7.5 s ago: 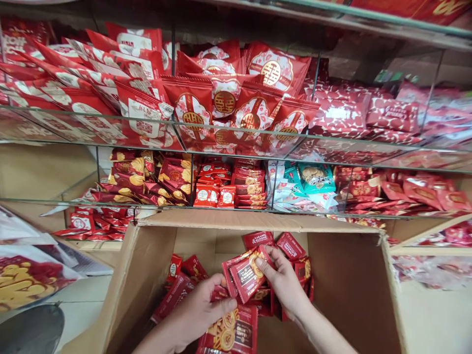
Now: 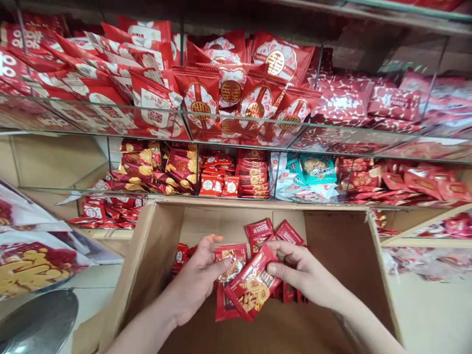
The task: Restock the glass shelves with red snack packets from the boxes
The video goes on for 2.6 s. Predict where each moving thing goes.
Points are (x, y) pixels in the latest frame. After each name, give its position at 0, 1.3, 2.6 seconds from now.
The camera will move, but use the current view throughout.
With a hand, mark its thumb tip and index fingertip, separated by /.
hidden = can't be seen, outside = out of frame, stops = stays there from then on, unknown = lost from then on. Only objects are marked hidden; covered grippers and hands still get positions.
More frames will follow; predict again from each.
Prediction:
red caramel almond packet: (253, 283) (240, 260) hidden
red caramel almond packet: (230, 267) (234, 239) hidden
left hand: (234, 258)/(226, 242) (231, 256)/(222, 233) (214, 269)/(218, 263)
right hand: (270, 267)/(259, 255) (260, 255)/(261, 247) (257, 170)/(249, 163)

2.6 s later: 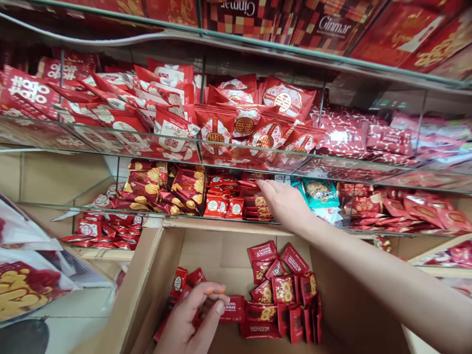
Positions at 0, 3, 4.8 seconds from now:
left hand: (221, 302)/(225, 294) (246, 348)/(256, 320) (243, 344)/(245, 328)
right hand: (265, 193)/(257, 185) (273, 296)/(261, 284) (255, 174)/(250, 163)

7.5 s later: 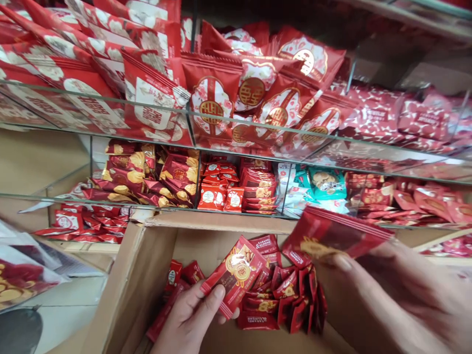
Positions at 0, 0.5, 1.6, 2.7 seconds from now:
red caramel almond packet: (333, 239) (279, 277) (267, 280) (274, 302)
left hand: (222, 288)/(230, 306) (232, 295)/(240, 298) (236, 297)/(242, 286) (228, 292)/(234, 292)
right hand: (334, 264)/(329, 253) (294, 288)/(290, 290) (283, 288)/(277, 291) (293, 293)/(272, 280)

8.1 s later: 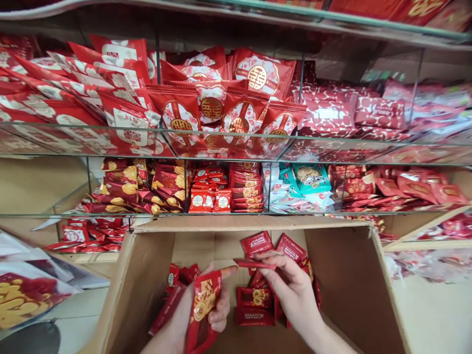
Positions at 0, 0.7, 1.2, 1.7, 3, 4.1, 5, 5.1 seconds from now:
red caramel almond packet: (255, 264) (245, 276) (244, 274) (249, 297) (258, 263) (219, 302) (246, 271) (242, 271)
red caramel almond packet: (204, 308) (208, 326) (207, 325) (215, 330) (223, 288) (193, 303) (216, 268) (213, 264)
left hand: (220, 271)/(227, 292) (228, 282)/(229, 291) (229, 282)/(230, 299) (236, 284)/(240, 269) (216, 272)/(212, 267) (186, 261)/(214, 246) (208, 264)/(221, 258) (211, 266)/(225, 261)
right hand: (264, 269)/(264, 266) (256, 279)/(258, 278) (260, 274)/(257, 281) (255, 277)/(244, 272) (269, 262)/(265, 262) (228, 307)/(228, 306) (253, 278)/(254, 274) (248, 282)/(249, 277)

